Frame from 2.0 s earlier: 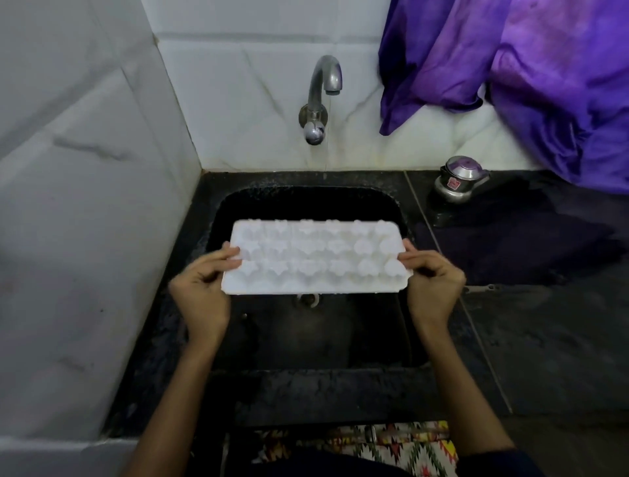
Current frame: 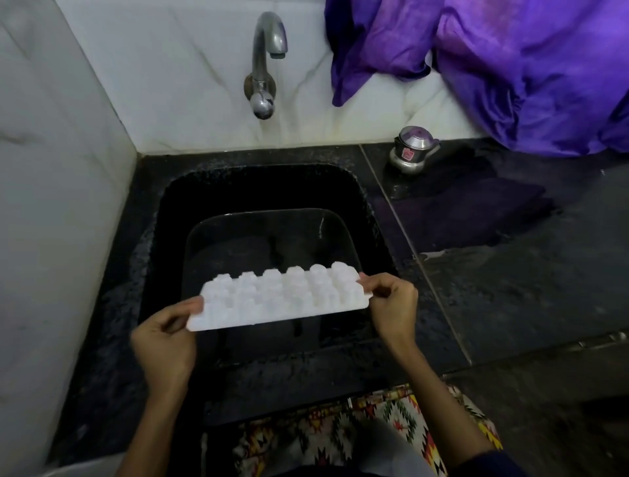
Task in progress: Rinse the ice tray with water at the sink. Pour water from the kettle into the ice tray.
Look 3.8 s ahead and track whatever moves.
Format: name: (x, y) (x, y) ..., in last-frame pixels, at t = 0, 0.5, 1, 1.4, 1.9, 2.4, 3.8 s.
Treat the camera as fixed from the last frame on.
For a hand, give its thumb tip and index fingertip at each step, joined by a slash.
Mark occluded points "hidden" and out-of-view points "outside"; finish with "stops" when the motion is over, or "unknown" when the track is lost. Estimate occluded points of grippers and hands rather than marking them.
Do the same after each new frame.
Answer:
white ice tray: (279, 298) (416, 248) (508, 254) (485, 255) (479, 253) (473, 254) (473, 254)
left hand: (206, 313)/(204, 297) (330, 259)/(323, 241) (452, 260)/(449, 240) (431, 262)/(423, 250) (428, 262)/(416, 251) (425, 197)/(412, 192) (431, 145)/(401, 147)
right hand: (366, 292)/(355, 287) (495, 247)/(508, 230) (559, 244)/(552, 235) (535, 246)/(530, 240) (531, 243)/(523, 238) (562, 166)/(557, 164) (427, 148)/(444, 149)

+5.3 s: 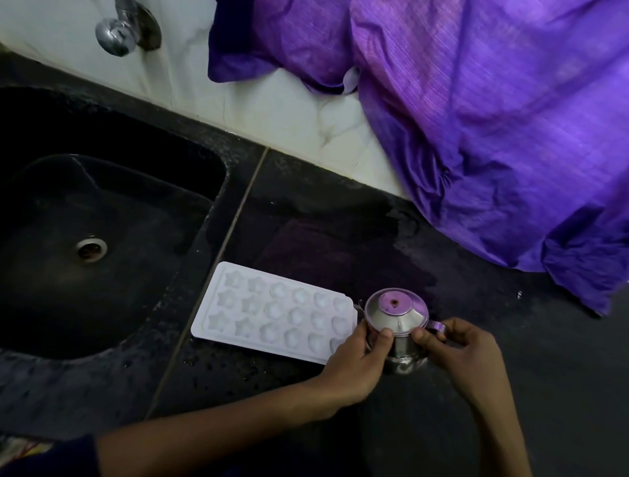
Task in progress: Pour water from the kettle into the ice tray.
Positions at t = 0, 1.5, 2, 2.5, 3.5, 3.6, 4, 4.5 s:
small steel kettle: (398, 328) (405, 324) (398, 345) (401, 347) (402, 370) (401, 371) (403, 371) (406, 363)
left hand: (393, 322)/(392, 312) (403, 326)/(396, 314) (393, 343)/(392, 351) (398, 345)/(397, 347) (399, 368)/(410, 378) (398, 372)/(407, 382) (401, 373)/(401, 368) (413, 368)/(417, 358)
right hand: (410, 331)/(425, 343) (420, 340)/(431, 347) (412, 350)/(427, 357) (416, 350)/(431, 358) (418, 376)/(432, 382) (415, 375)/(432, 383) (417, 376)/(435, 384) (426, 371)/(437, 378)

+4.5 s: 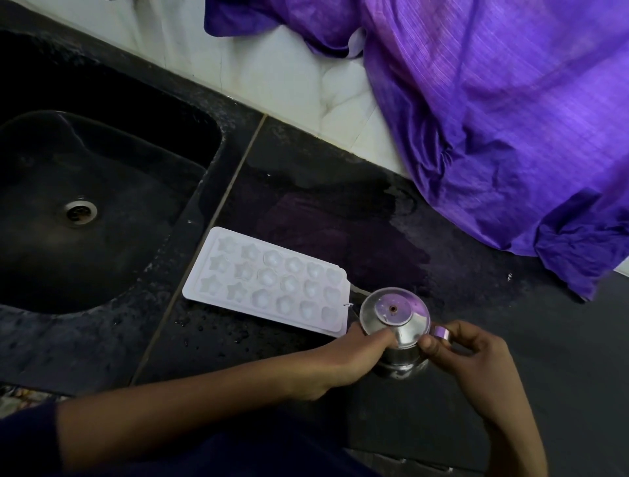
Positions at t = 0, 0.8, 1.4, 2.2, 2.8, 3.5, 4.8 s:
small steel kettle: (396, 329) (377, 280) (377, 282) (381, 292) (376, 300) (379, 304) (380, 307)
left hand: (403, 334)/(407, 326) (369, 274)/(365, 267) (371, 275)/(366, 271) (380, 290)/(371, 276) (368, 295)/(357, 293) (379, 302)/(361, 290) (388, 311)/(350, 291)
right hand: (415, 338)/(425, 345) (392, 273)/(403, 281) (392, 277)/(405, 286) (400, 293)/(408, 299) (391, 298)/(405, 305) (401, 311)/(407, 315) (406, 318)/(410, 319)

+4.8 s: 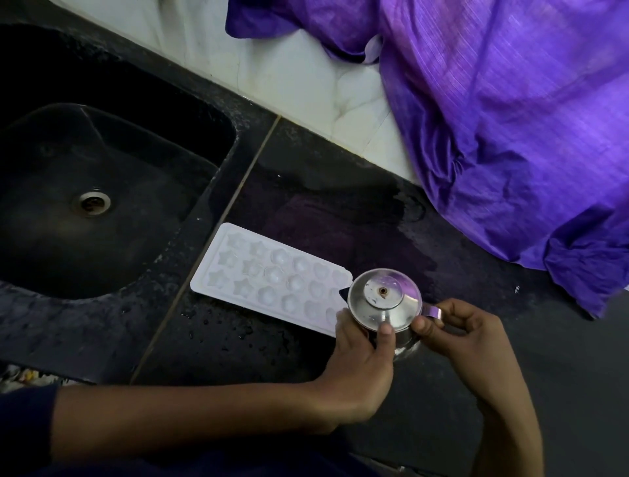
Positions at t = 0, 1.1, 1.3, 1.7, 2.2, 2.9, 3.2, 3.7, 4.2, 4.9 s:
small steel kettle: (386, 310) (363, 271) (363, 270) (366, 267) (358, 284) (360, 287) (362, 286) (361, 287) (359, 303) (364, 301)
left hand: (394, 314)/(356, 293) (357, 265)/(354, 255) (357, 263)/(354, 253) (363, 265)/(358, 252) (359, 281)/(345, 268) (362, 284)/(348, 276) (365, 283)/(351, 271) (375, 292)/(346, 268) (371, 303)/(340, 289) (374, 305)/(343, 287)
right hand: (412, 321)/(416, 323) (379, 271)/(391, 276) (380, 271)/(391, 275) (385, 273)/(393, 276) (379, 286)/(384, 284) (381, 289)/(387, 288) (382, 288)/(390, 288) (384, 295)/(391, 293) (381, 308)/(385, 303) (387, 306)/(391, 301)

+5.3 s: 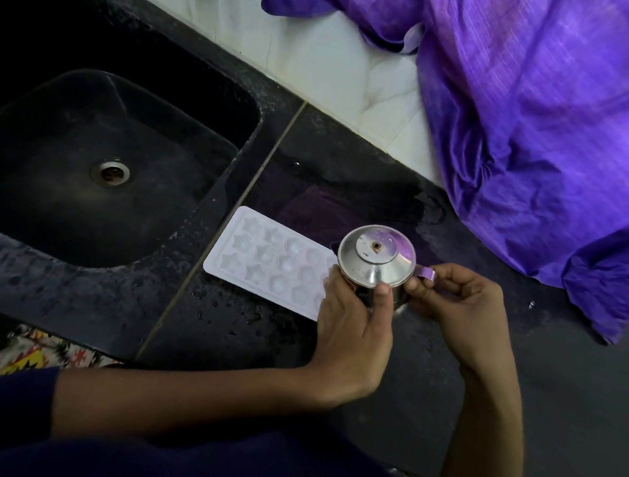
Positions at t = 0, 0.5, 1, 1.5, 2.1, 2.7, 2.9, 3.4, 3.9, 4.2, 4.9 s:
small steel kettle: (377, 268) (359, 254) (359, 255) (357, 251) (352, 260) (353, 269) (355, 269) (352, 273) (346, 290) (347, 292) (346, 281)
left hand: (390, 283)/(348, 250) (360, 252)/(351, 246) (357, 252)/(351, 248) (356, 247)/(349, 241) (362, 264)/(343, 248) (357, 271)/(340, 261) (360, 272)/(341, 258) (373, 290)/(331, 250) (357, 299)/(329, 272) (355, 299)/(327, 273) (364, 295)/(328, 255)
right hand: (407, 284)/(409, 281) (376, 255)/(385, 252) (375, 252)/(385, 249) (375, 251)/(383, 245) (372, 261)/(378, 252) (370, 269)/(379, 259) (371, 270)/(379, 261) (378, 279)/(386, 273) (367, 291)/(375, 285) (369, 293)/(376, 287) (373, 285)/(380, 277)

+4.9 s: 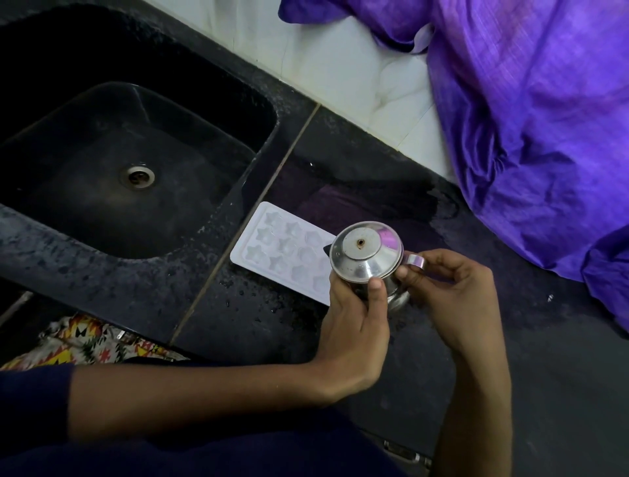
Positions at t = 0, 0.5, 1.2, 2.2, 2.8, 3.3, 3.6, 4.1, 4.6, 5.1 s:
small steel kettle: (369, 264) (352, 228) (347, 226) (343, 245) (347, 248) (352, 242) (342, 257) (340, 264) (343, 263) (337, 244)
left hand: (387, 273)/(349, 243) (352, 224)/(339, 223) (344, 222)/(341, 227) (344, 246)/(330, 240) (346, 248)/(335, 246) (359, 245)/(339, 229) (345, 260)/(328, 247) (337, 265)/(326, 258) (342, 265)/(327, 254) (349, 252)/(319, 226)
right hand: (394, 268)/(400, 259) (373, 229)/(379, 221) (364, 218)/(373, 211) (359, 240)/(366, 230) (362, 243)/(371, 232) (375, 246)/(382, 236) (364, 257)/(369, 247) (358, 262)/(364, 250) (362, 262)/(369, 254) (361, 249)/(367, 243)

